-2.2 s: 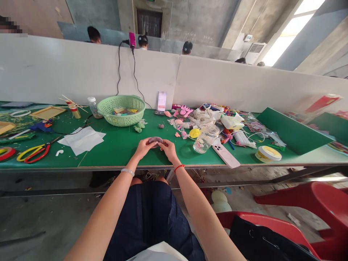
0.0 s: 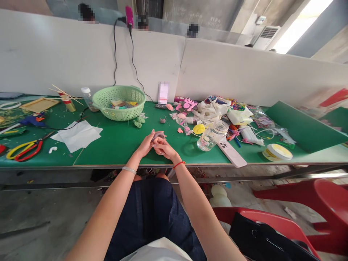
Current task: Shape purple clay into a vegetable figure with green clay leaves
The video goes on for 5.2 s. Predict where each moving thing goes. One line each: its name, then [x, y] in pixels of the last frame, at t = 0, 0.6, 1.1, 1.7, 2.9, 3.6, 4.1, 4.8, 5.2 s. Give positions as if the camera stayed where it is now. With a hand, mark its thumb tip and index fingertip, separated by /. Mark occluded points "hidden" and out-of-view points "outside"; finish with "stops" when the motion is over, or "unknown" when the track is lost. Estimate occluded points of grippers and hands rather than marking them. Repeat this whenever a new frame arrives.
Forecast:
left hand: [155, 129]/[164, 133] [152, 126]/[162, 132] [155, 131]/[164, 134] [156, 133]/[163, 133] [155, 132]/[154, 136] [147, 127]/[149, 129] [156, 134]/[154, 131] [155, 133]/[155, 134] [156, 134]/[157, 134]
right hand: [151, 145]/[157, 144] [151, 146]/[156, 144] [152, 145]/[156, 144] [152, 144]/[157, 144] [160, 131]/[165, 140] [154, 136]/[156, 139] [160, 131]/[161, 136] [162, 131]/[164, 138] [165, 130]/[164, 137]

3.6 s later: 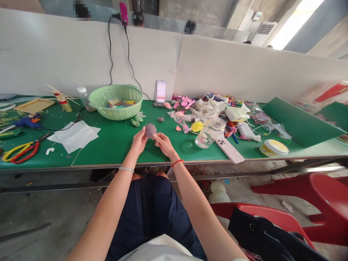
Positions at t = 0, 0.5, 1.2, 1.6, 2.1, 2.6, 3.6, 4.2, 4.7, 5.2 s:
large purple clay piece: [151, 131] [153, 130] [156, 136] [157, 135] [153, 140] [155, 138] [157, 134] [160, 135] stops
left hand: [145, 126]/[147, 128] [154, 133]/[152, 130] [153, 131]/[153, 132] [154, 132]/[155, 133] [152, 129]/[152, 135] [153, 132]/[155, 131] [148, 128]/[150, 130] [150, 129]/[153, 132] stops
right hand: [152, 135]/[154, 137] [158, 130]/[159, 135] [160, 129]/[162, 137] [163, 128]/[163, 136] [157, 133]/[158, 139] [158, 131]/[159, 137] [160, 129]/[160, 134] [163, 126]/[158, 132] stops

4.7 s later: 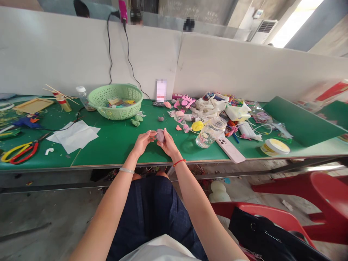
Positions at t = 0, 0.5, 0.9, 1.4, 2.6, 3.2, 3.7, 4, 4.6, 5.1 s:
left hand: [152, 130]/[154, 134] [151, 131]/[154, 134] [150, 132]/[156, 134] [150, 131]/[156, 133] [144, 126]/[148, 131] [153, 134]/[154, 129] [150, 130]/[155, 130] [155, 133]/[154, 131] [156, 136]/[153, 131] [153, 136]/[157, 132]
right hand: [162, 126]/[158, 132] [162, 126]/[158, 133] [162, 125]/[158, 134] [161, 125]/[157, 135] [157, 128]/[156, 134] [157, 129]/[156, 135] [157, 130]/[158, 135] [160, 128]/[159, 134] [160, 129]/[162, 133] [164, 128]/[164, 130]

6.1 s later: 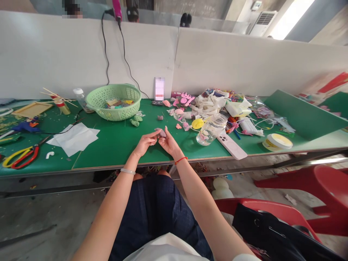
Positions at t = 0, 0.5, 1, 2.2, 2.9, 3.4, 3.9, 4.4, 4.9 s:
large purple clay piece: [162, 133] [160, 130] [160, 130] [153, 130] [154, 132] [156, 130] stops
left hand: [154, 140]/[161, 131] [155, 137]/[159, 125] [155, 137]/[159, 126] [151, 129]/[153, 130] [151, 129]/[153, 129] [156, 132]/[156, 133] [155, 132]/[155, 135] [154, 131]/[154, 134] [151, 129]/[154, 132]
right hand: [164, 128]/[158, 128] [162, 128]/[159, 130] [160, 128]/[157, 131] [156, 130]/[159, 132] [156, 131]/[161, 136] [159, 128]/[164, 134] [161, 127]/[166, 135] [159, 128]/[166, 137] [162, 126]/[166, 135]

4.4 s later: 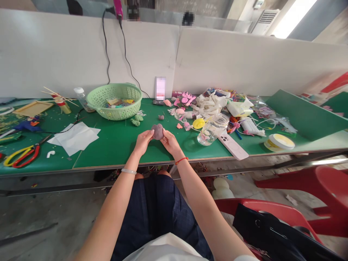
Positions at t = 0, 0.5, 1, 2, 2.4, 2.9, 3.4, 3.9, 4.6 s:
left hand: [154, 131]/[155, 133] [152, 129]/[155, 132] [150, 127]/[154, 127] [151, 128]/[160, 130] stops
right hand: [160, 127]/[166, 136] [163, 126]/[167, 135] [156, 133]/[156, 132] [153, 139]/[158, 140] [154, 139]/[156, 139] [152, 142]/[156, 142] [153, 142]/[156, 142] [151, 140]/[156, 141] [152, 144]/[158, 142]

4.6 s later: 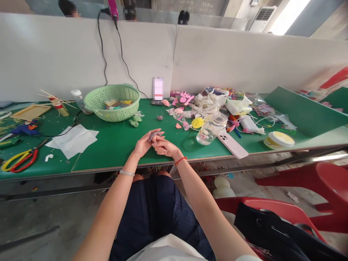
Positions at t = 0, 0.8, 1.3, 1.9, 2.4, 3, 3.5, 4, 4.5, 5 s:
large purple clay piece: [154, 136] [155, 136] [154, 134] [147, 131] [153, 132] [153, 132] [154, 131] [156, 131] [159, 131] [159, 131]
left hand: [151, 131]/[160, 131] [153, 132]/[160, 131] [151, 131]/[158, 128] [138, 125]/[149, 122] [146, 128]/[156, 125] [153, 132]/[152, 128] [156, 134]/[156, 133] [158, 133]/[157, 137] [155, 131]/[155, 137] [157, 133]/[155, 138]
right hand: [151, 145]/[156, 143] [150, 143]/[156, 142] [154, 137]/[159, 140] [149, 138]/[154, 138] [152, 135]/[152, 141] [153, 133]/[157, 130] [154, 133]/[156, 132] [157, 131]/[157, 131] [159, 129]/[162, 137] [159, 129]/[162, 137]

